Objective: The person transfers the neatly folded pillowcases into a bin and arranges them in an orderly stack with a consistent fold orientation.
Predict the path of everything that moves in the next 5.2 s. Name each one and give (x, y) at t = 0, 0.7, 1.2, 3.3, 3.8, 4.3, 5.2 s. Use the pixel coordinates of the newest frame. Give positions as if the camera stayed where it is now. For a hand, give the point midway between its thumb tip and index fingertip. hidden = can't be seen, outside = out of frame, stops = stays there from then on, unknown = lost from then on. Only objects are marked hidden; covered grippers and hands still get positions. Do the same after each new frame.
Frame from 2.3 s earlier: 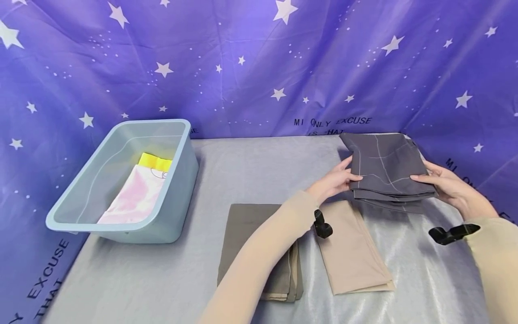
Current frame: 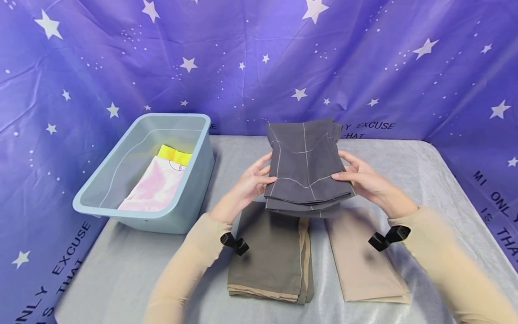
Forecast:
dark gray grid-patterned pillowcase: (307, 167) (277, 164) (257, 163) (164, 156) (152, 160) (148, 158) (168, 180)
left hand: (279, 166) (246, 162) (225, 158) unknown
right hand: (335, 166) (306, 157) (286, 153) (191, 145) (178, 147) (169, 150) (204, 168)

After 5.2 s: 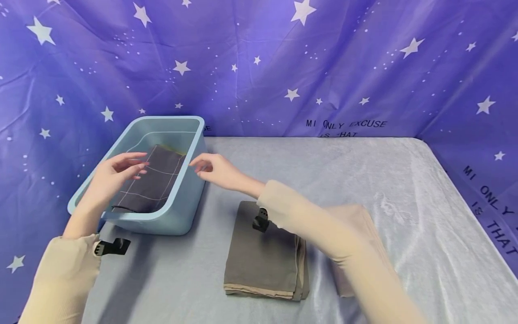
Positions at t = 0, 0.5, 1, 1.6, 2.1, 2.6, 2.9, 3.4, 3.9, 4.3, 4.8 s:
left hand: (147, 160) (180, 165) (211, 179) (233, 195) (244, 209) (245, 217) (243, 220) (241, 223) (239, 223) (240, 226) (242, 230)
right hand: (197, 169) (229, 171) (259, 176) (288, 187) (303, 201) (310, 213) (312, 216) (313, 222) (312, 227) (310, 230) (307, 234)

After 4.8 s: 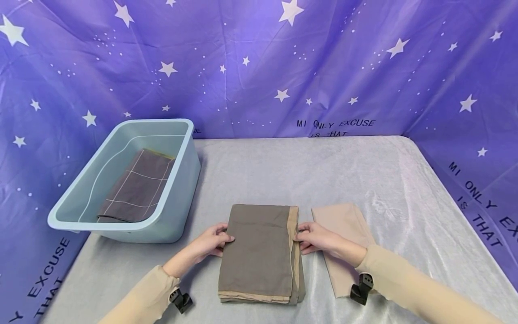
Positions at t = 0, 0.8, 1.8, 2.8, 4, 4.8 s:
olive-brown pillowcase with tan trim: (261, 253) (261, 253) (259, 245) (254, 227) (231, 203) (203, 187)
left hand: (235, 234) (239, 236) (236, 227) (228, 209) (195, 184) (167, 169)
right hand: (300, 235) (290, 239) (292, 228) (288, 210) (265, 182) (239, 162)

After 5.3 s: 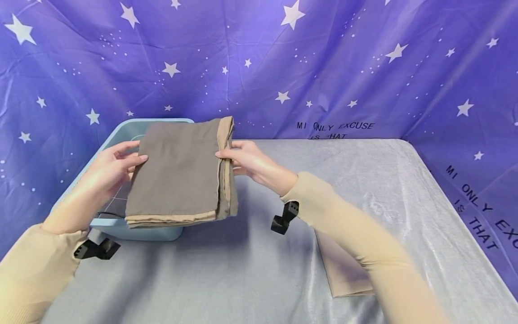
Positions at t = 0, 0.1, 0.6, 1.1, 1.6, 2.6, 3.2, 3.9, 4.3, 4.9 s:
olive-brown pillowcase with tan trim: (182, 172) (176, 168) (157, 160) (146, 158) (131, 156) (122, 163) (148, 183) stops
left hand: (149, 149) (144, 146) (129, 135) (118, 133) (100, 130) (94, 136) (105, 146) (144, 151) (167, 152) (209, 167)
right hand: (220, 153) (215, 151) (197, 145) (181, 145) (168, 146) (164, 154) (175, 156) (202, 165) (225, 168) (271, 175)

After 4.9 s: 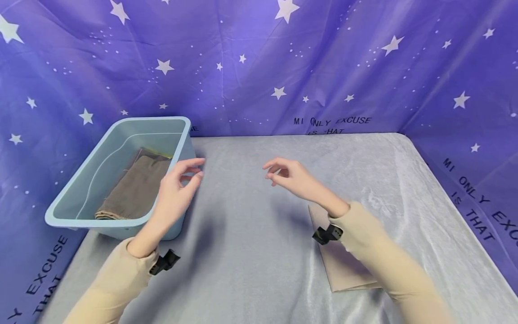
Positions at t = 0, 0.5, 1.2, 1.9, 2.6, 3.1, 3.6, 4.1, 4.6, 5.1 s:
beige folded pillowcase: (344, 260) (344, 260) (344, 260) (344, 260) (344, 260) (344, 260) (348, 240) stops
left hand: (204, 166) (242, 178) (286, 194) (309, 216) (322, 228) (323, 233) (326, 236) (331, 240) stops
right hand: (268, 173) (306, 177) (344, 190) (362, 205) (367, 217) (369, 221) (367, 223) (363, 229) (364, 234) (362, 234)

